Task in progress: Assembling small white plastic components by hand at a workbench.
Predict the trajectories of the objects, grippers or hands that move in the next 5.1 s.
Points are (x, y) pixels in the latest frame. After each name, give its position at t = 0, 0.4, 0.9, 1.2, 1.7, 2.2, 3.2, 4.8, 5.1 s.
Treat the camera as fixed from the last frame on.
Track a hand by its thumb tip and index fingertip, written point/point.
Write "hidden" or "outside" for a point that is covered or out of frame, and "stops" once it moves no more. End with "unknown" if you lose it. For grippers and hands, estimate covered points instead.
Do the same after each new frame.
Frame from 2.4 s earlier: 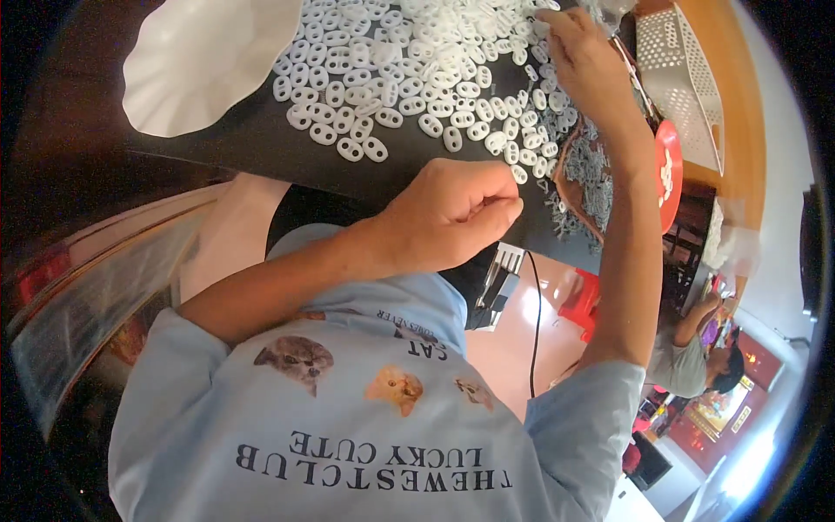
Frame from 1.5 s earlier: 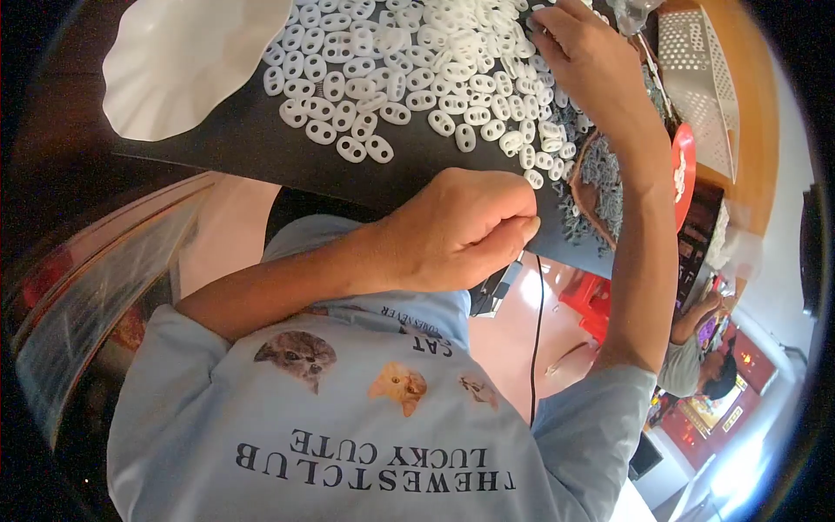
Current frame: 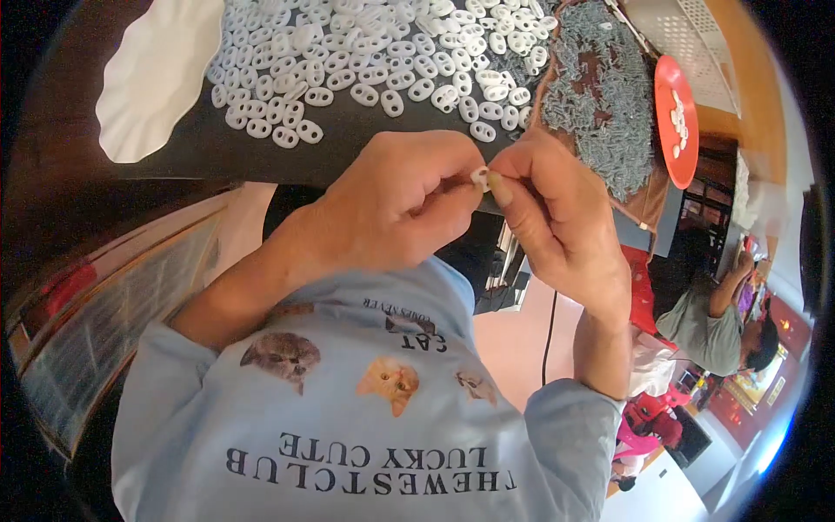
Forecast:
small white plastic insert: (480, 179) (476, 172) (472, 166) (471, 165) (462, 131) (456, 128) (458, 142) (452, 148) (449, 153)
tiny gray metal spring: hidden hidden hidden hidden hidden (474, 119) (469, 128) (463, 135) hidden
left hand: (474, 188)/(465, 191) (459, 173)/(456, 184) (460, 170)/(453, 181) (459, 168)/(451, 180) (438, 122)/(473, 139) (436, 126)/(466, 148) (446, 143)/(453, 167) (443, 142)/(444, 175) (442, 148)/(443, 175)
right hand: (502, 182)/(506, 177) (611, 109)/(611, 96) (612, 86)/(613, 72) (606, 80)/(609, 70) (504, 131)/(502, 122) (490, 132)/(495, 123) (485, 128)/(483, 131) (472, 133)/(479, 145) (459, 134)/(472, 149)

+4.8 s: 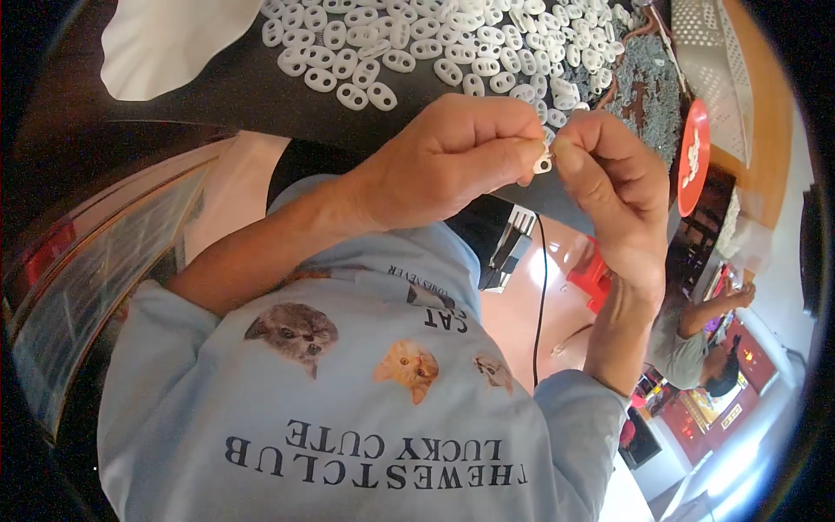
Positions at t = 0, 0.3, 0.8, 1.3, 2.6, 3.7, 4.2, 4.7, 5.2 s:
small white plastic insert: (541, 159) (533, 160) (532, 161) (545, 145) (562, 124) (595, 124) (583, 134) (577, 123) (573, 123)
white oval plastic shell: hidden hidden hidden hidden (561, 6) (609, 121) (604, 125) (592, 117) (581, 116)
left hand: (538, 153)/(525, 180) (531, 156)/(520, 178) (528, 155)/(514, 177) (540, 140)/(527, 165) (550, 123)/(536, 140) (578, 107)/(577, 137) (572, 126)/(564, 152) (565, 122)/(555, 148) (563, 116)/(551, 146)
right hand: (562, 150)/(561, 160) (548, 146)/(553, 162) (553, 154)/(555, 166) (575, 11)/(572, 2) (570, 6)/(572, 3) (623, 99)/(590, 102) (615, 104)/(597, 121) (603, 101)/(589, 119) (590, 99)/(581, 114)

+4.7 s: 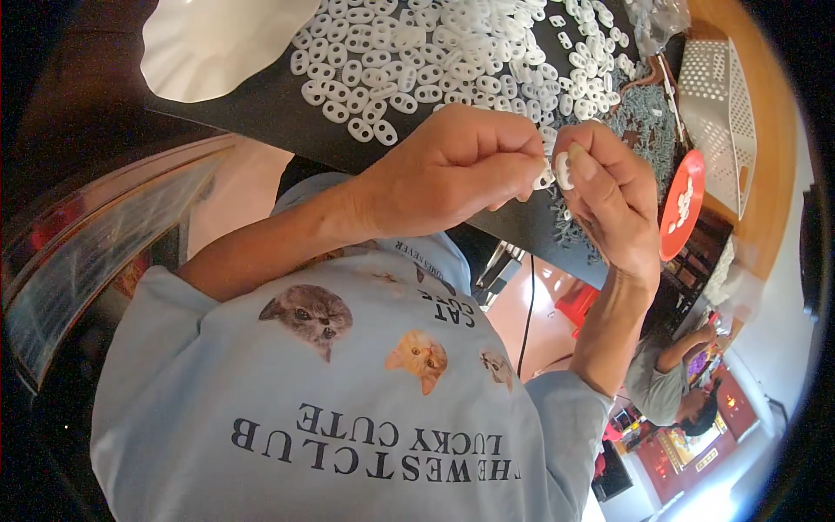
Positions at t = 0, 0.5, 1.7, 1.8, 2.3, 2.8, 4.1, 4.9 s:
small white plastic insert: (544, 176) (542, 175) (559, 185) (556, 187) (543, 187) (542, 178) (535, 197) (535, 200)
white oval plastic shell: (564, 170) (554, 168) (563, 183) (559, 186) (548, 186) (550, 178) (540, 196) (540, 200)
left hand: (532, 175)/(523, 195) (533, 169)/(522, 192) (556, 173)/(546, 183) (550, 175)/(541, 184) (534, 176)/(532, 182) (545, 168)/(540, 175) (536, 185)/(527, 194) (537, 186)/(528, 197)
right hand: (574, 157)/(562, 170) (563, 154)/(556, 165) (545, 192)/(564, 163) (542, 196)/(560, 162) (537, 193)/(551, 161) (534, 196)/(561, 168) (516, 209)/(548, 181) (516, 202)/(543, 194)

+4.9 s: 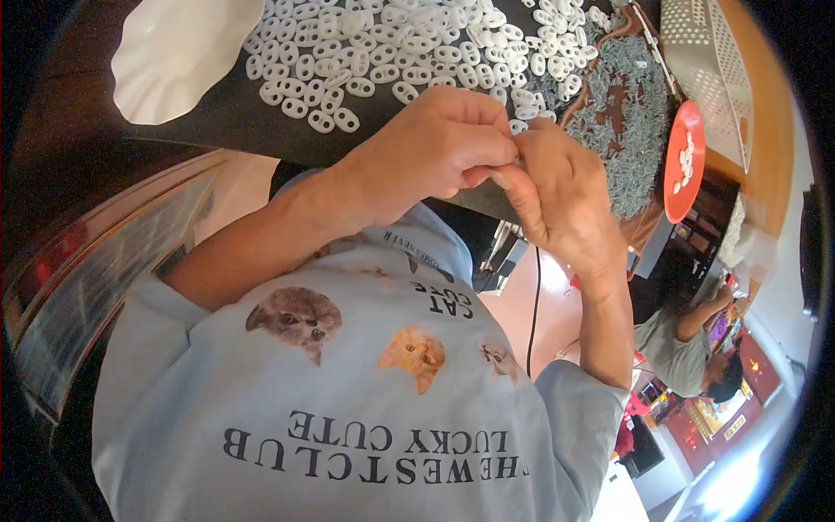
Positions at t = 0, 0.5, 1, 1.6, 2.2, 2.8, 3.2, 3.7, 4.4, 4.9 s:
small white plastic insert: (513, 168) (514, 170) hidden hidden (523, 179) (655, 154) hidden hidden hidden hidden
white oval plastic shell: (518, 167) (519, 170) (521, 178) (522, 178) (524, 179) (655, 154) hidden hidden hidden hidden
left hand: (511, 151)/(503, 165) (513, 157)/(503, 168) (518, 168)/(503, 181) (509, 171)/(488, 179) (523, 165)/(511, 180) (525, 179)/(511, 185) (482, 169)/(470, 169) (489, 172)/(476, 172) (483, 174)/(470, 174) (478, 131)/(479, 136)
right hand: (493, 173)/(523, 161) (504, 185)/(523, 153) (500, 189)/(515, 167) (499, 189)/(515, 167) (537, 173)/(530, 174) (664, 159)/(652, 160) (682, 138)/(679, 147) outside (530, 23)/(523, 11) (540, 74)/(548, 83)

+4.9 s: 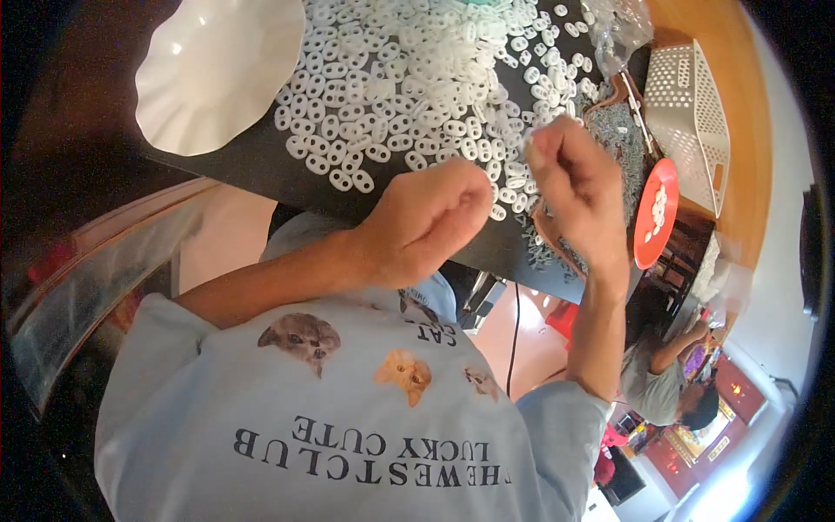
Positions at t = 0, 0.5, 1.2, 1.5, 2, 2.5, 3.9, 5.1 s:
small white plastic insert: (528, 140) hidden hidden hidden (502, 239) (493, 237) (493, 237) (519, 214)
left hand: (478, 207)/(478, 209) (496, 220)/(476, 230) (510, 215)/(492, 245) (509, 238)/(497, 239) (491, 241)/(487, 245) (483, 239)/(478, 245) (483, 235)/(481, 244) (503, 210)/(512, 219)
right hand: (533, 154)/(539, 162) (512, 236)/(514, 228) (506, 233)/(519, 236) (523, 238)/(520, 241) (610, 189)/(614, 180) (622, 189)/(625, 178) (620, 182)/(619, 170) (537, 216)/(540, 212)

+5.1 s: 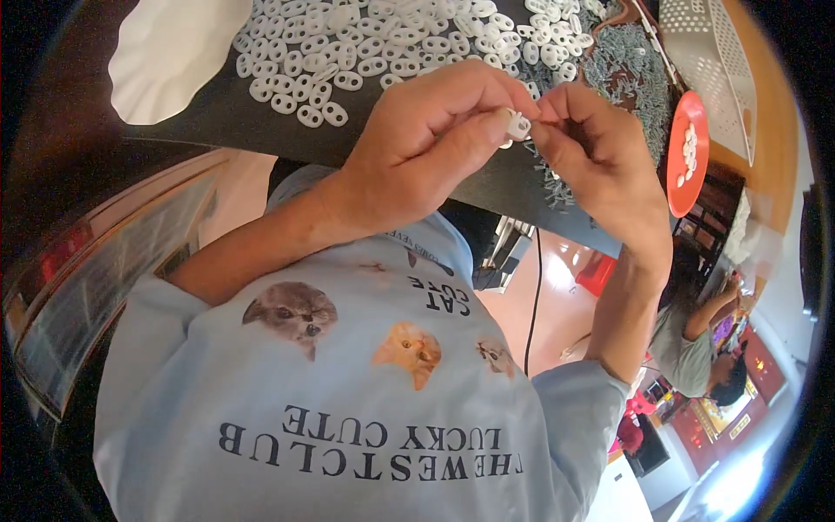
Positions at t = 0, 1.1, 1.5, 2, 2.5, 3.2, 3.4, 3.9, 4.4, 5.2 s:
small white plastic insert: (517, 127) (494, 154) (493, 162) (491, 150) (486, 144) (482, 145) (485, 144) (483, 141) (481, 138) (479, 132)
tiny gray metal spring: hidden (507, 132) (501, 142) (501, 135) (500, 134) (496, 135) (499, 133) (498, 132) (491, 125) (491, 122)
left hand: (494, 121)/(509, 135) (472, 151)/(474, 162) (475, 163)/(473, 175) (481, 140)/(489, 158) (471, 132)/(487, 148) stops
right hand: (543, 135)/(547, 130) (524, 131)/(528, 140) (517, 143)/(522, 149) (507, 148)/(510, 153) (516, 132)/(514, 138) (508, 135)/(512, 144) (509, 133)/(513, 141) (508, 130)/(512, 141) (503, 125)/(506, 140) (517, 122)/(493, 119)

